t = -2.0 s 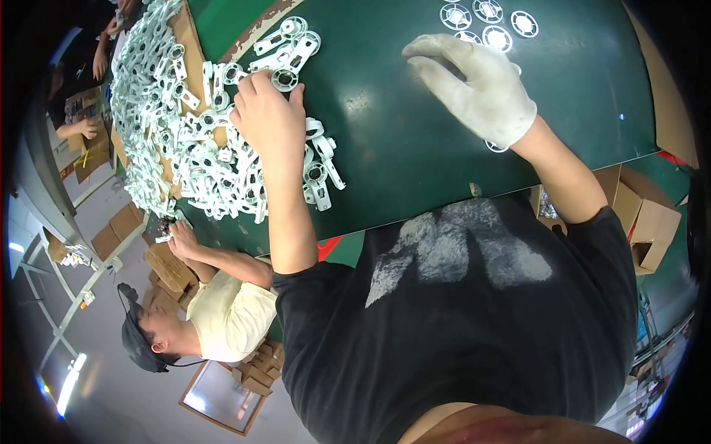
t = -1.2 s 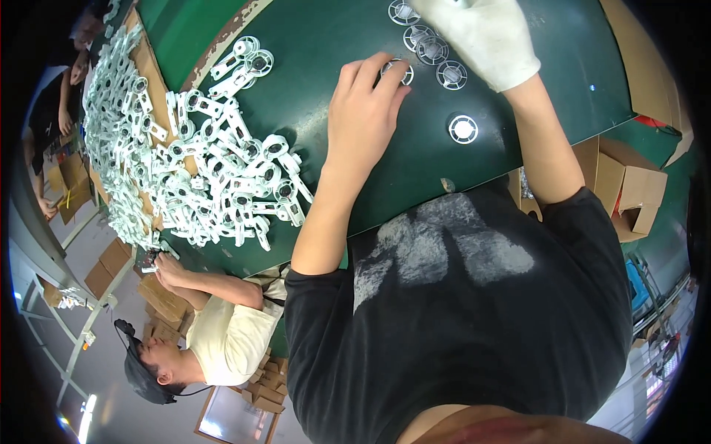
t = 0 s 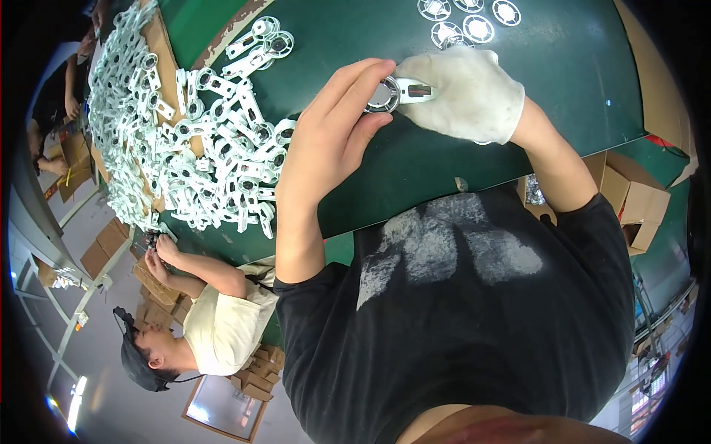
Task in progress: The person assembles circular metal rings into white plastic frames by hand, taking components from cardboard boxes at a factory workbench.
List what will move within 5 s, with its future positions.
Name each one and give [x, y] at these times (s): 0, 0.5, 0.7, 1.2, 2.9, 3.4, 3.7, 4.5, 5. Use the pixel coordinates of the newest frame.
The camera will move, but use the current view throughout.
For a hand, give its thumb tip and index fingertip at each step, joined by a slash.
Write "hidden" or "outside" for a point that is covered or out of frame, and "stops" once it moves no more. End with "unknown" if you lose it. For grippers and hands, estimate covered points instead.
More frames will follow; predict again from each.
white plastic frame: [400, 92] [400, 99] [389, 93] outside hidden hidden hidden hidden hidden
white plastic frame: hidden hidden hidden hidden [434, 17] [418, 98] [419, 106] [401, 102] [391, 91]
spoked metal ring: [380, 94] [382, 101] [382, 104] [268, 2] hidden hidden hidden hidden hidden
spoked metal ring: [480, 76] [480, 76] [480, 76] hidden [414, 109] [400, 98] [401, 109] [388, 121] [387, 105]
left hand: [387, 117]/[391, 66] [377, 133]/[400, 71] [394, 110]/[397, 66] [258, 0]/outside [439, 120]/[420, 87] [421, 113]/[400, 106] [419, 123]/[411, 98] [417, 126]/[395, 93] [408, 115]/[391, 62]
right hand: [416, 101]/[402, 81] [377, 124]/[375, 112] [378, 118]/[390, 98] [389, 78]/[388, 56] [431, 42]/[429, 25] [425, 113]/[433, 107] [430, 123]/[435, 116] [394, 125]/[402, 128] [385, 111]/[391, 84]

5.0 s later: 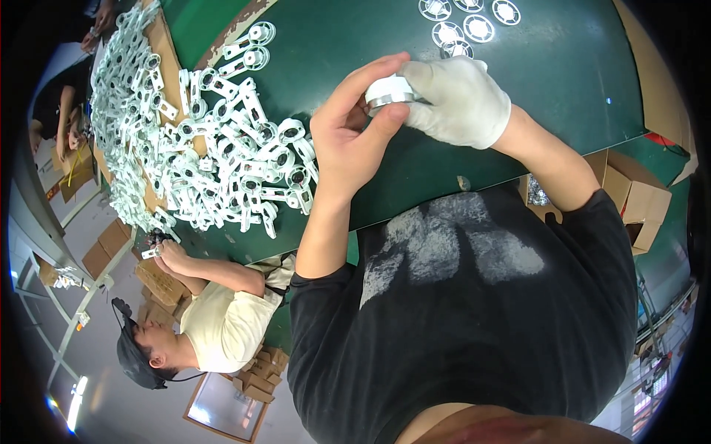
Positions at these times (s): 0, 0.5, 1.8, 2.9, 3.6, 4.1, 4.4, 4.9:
white plastic frame: [393, 89] [352, 48] hidden hidden hidden hidden hidden hidden
white plastic frame: [250, 39] [250, 39] outside [398, 80] [385, 104] hidden hidden hidden
white plastic frame: [244, 62] [244, 62] [244, 62] [244, 62] [244, 62] [244, 62] [246, 68] [454, 4]
spoked metal ring: [390, 102] [318, 54] hidden hidden hidden hidden hidden hidden
spoked metal ring: [457, 51] hidden [436, 69] [374, 82] [384, 114] hidden hidden hidden
left hand: [411, 113]/[393, 61] [307, 32]/[312, 21] [447, 85]/[437, 62] [393, 97]/[363, 58] [412, 114]/[403, 84] [237, 7]/outside [254, 77]/[237, 54] [420, 52]/[412, 9]
right hand: [387, 110]/[393, 82] [383, 83]/[393, 53] outside [399, 84]/[395, 63] [387, 119]/[382, 93] [391, 70]/[388, 34] [392, 64]/[386, 34] [436, 6]/outside

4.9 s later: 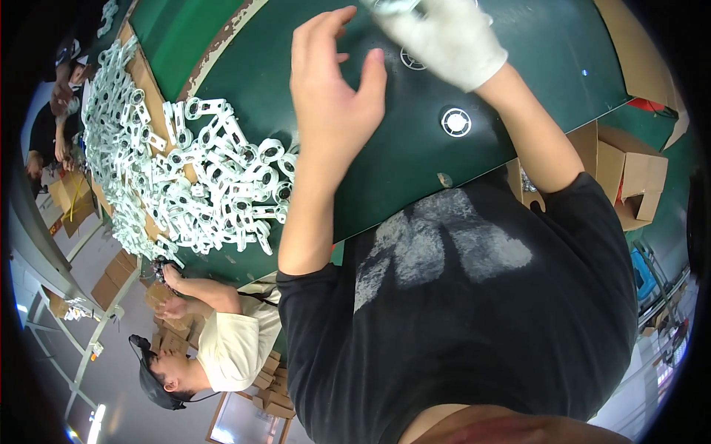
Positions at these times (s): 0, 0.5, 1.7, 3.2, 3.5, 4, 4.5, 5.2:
white plastic frame: [398, 4] [397, 7] [358, 97] hidden hidden hidden hidden hidden
white plastic frame: hidden hidden hidden [368, 21] [397, 1] [379, 84] [378, 95] [360, 109]
spoked metal ring: [414, 57] [388, 69] [354, 112] hidden hidden hidden hidden hidden
spoked metal ring: [455, 122] [455, 122] [455, 122] [455, 122] [452, 118] [350, 98] [354, 100] [357, 124]
left hand: [379, 57]/[363, 17] [385, 63]/[385, 55] [380, 122]/[357, 72] [378, 53]/[336, 32] [452, 138]/[444, 101] [371, 114]/[344, 79] [372, 117]/[356, 77] [380, 132]/[357, 85]
right hand: [386, 10]/outside [406, 21]/[406, 7] [348, 128]/[351, 110] [372, 36]/[370, 16] [387, 14]/[397, 8] [395, 87]/[385, 75] [384, 95]/[382, 83] [358, 132]/[355, 113]

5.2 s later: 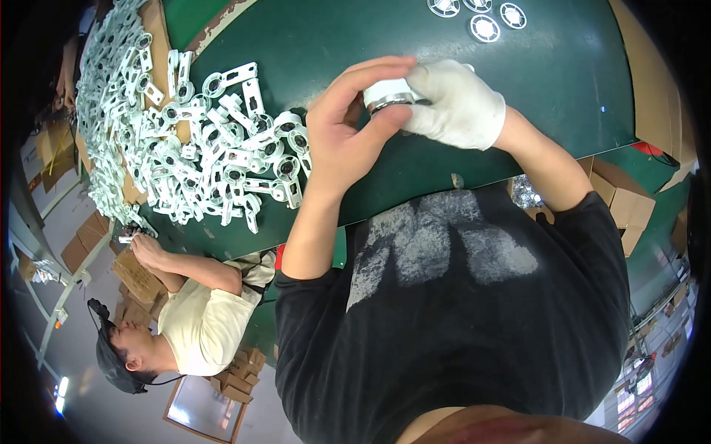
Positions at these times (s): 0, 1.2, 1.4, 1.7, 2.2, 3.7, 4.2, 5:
white plastic frame: [230, 79] [226, 59] [375, 46] outside outside [413, 97] [392, 81] hidden
spoked metal ring: [443, 4] [443, 4] [443, 4] [429, 13] [402, 31] [385, 112] [386, 94] hidden
left hand: [412, 118]/[401, 65] [231, 72]/[223, 49] [348, 59]/[355, 16] [425, 26]/outside [409, 38]/[411, 16] [388, 124]/[400, 76] [411, 93]/[407, 57] [248, 83]/[236, 70]
right hand: [385, 114]/[381, 95] [392, 79]/[384, 35] [392, 67]/[383, 18] outside [448, 2]/outside [393, 121]/[407, 125] [391, 99]/[403, 84] [395, 69]/[389, 39]

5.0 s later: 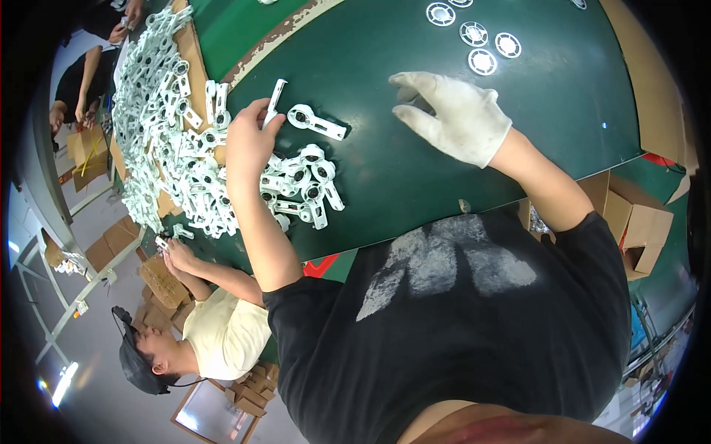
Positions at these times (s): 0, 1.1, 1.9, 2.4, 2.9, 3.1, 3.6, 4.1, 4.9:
white plastic frame: [273, 103] [426, 37] [424, 82] [410, 117] [408, 121] [402, 131] hidden hidden hidden
white plastic frame: [317, 122] [317, 122] [317, 122] [317, 122] [317, 122] [317, 122] [317, 122] [373, 104] [437, 75]
spoked metal ring: [482, 61] [482, 61] [393, 85] [391, 113] [404, 131] [398, 140] hidden hidden hidden
spoked metal ring: [440, 14] [440, 14] [440, 14] [440, 14] [440, 14] [440, 14] [440, 14] [440, 14] [426, 66]
left hand: [279, 115]/[269, 103] [388, 47]/[415, 7] [400, 107]/[387, 59] [400, 134]/[394, 89] [419, 140]/[412, 96] [419, 143]/[419, 115] [242, 29]/[249, 18] [375, 114]/[364, 82] [431, 83]/[438, 43]
right hand: [405, 108]/[400, 79] [416, 55]/[414, 67] [432, 69]/[442, 92] [416, 102]/[425, 119] [401, 141]/[401, 124] [399, 146]/[402, 124] [404, 92]/[406, 60] [399, 112]/[394, 79] [452, 82]/[446, 71]

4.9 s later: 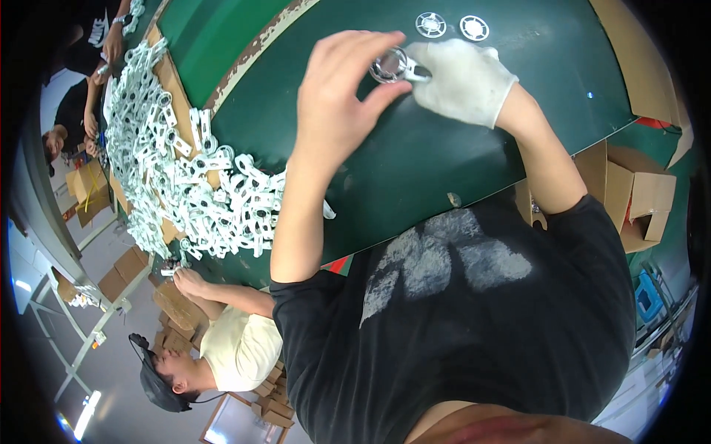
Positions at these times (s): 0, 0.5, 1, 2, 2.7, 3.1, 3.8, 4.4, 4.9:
white plastic frame: [409, 70] [395, 94] [373, 98] hidden hidden hidden hidden hidden hidden
white plastic frame: hidden hidden hidden [205, 113] outside [397, 77] [389, 121] [368, 132] [331, 96]
spoked metal ring: [388, 64] [374, 96] [370, 108] hidden hidden hidden hidden hidden hidden
spoked metal ring: [430, 24] [430, 24] [430, 24] [430, 24] [426, 31] [373, 81] [369, 124] [365, 142] [303, 100]
left hand: [397, 80]/[395, 39] [382, 112]/[381, 77] [380, 105]/[378, 76] [212, 115]/[199, 116] [433, 42]/[425, 17] [366, 78]/[361, 70] [382, 142]/[373, 104] [379, 154]/[368, 115] [297, 79]/[307, 74]
right hand: [420, 75]/[413, 65] [385, 109]/[394, 102] [369, 117]/[372, 97] [379, 105]/[381, 90] outside [400, 88]/[397, 79] [393, 135]/[398, 125] [365, 152]/[369, 135] [370, 129]/[372, 101]

